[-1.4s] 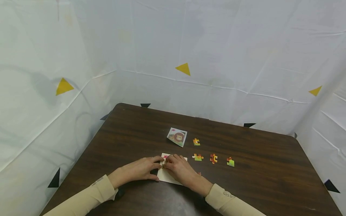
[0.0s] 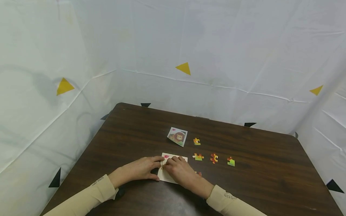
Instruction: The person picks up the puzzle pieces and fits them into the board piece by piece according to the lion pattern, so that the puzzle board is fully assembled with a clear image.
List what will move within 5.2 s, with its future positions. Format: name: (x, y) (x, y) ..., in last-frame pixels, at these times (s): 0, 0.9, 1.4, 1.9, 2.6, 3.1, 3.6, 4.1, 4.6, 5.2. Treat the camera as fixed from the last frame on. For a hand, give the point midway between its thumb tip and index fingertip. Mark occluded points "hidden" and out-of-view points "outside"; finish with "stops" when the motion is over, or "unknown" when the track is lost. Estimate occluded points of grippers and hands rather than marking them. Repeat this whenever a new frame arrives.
right hand: (167, 166) (168, 167) (167, 167) (166, 167) (177, 161) (206, 152) (212, 154) stops

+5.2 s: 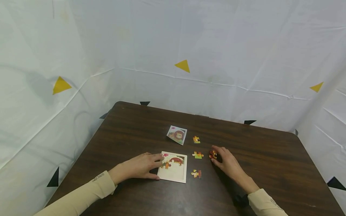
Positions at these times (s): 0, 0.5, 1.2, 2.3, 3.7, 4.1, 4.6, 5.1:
red and yellow lion-mane puzzle piece: (213, 155) (210, 155) (204, 154) (191, 155) (183, 157) (179, 159) (176, 163) (173, 165)
right hand: (212, 152) (208, 153) (203, 154) (190, 155) (182, 156) (178, 158) (175, 161) (173, 164)

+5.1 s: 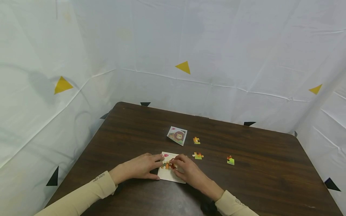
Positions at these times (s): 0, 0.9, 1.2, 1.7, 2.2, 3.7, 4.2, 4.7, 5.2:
right hand: (173, 164) (172, 167) (172, 167) (172, 168) (172, 167) (183, 160) (197, 150) (207, 147) (222, 146)

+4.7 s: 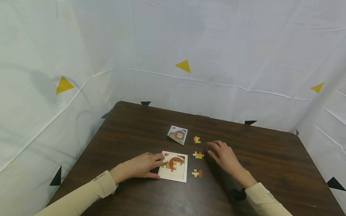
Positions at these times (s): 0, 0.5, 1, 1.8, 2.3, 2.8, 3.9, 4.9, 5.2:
right hand: (208, 146) (223, 145) (227, 146) (228, 149) (217, 149) (211, 147) (196, 172) (196, 171) (196, 169)

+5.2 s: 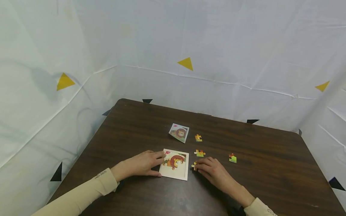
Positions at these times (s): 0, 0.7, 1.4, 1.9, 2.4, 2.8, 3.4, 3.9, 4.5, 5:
yellow and red lion-face puzzle piece: (196, 166) (193, 164) (187, 161) (185, 161) (184, 162) (182, 162) stops
right hand: (197, 168) (195, 168) (189, 165) (187, 164) (185, 165) (184, 165) (183, 166) stops

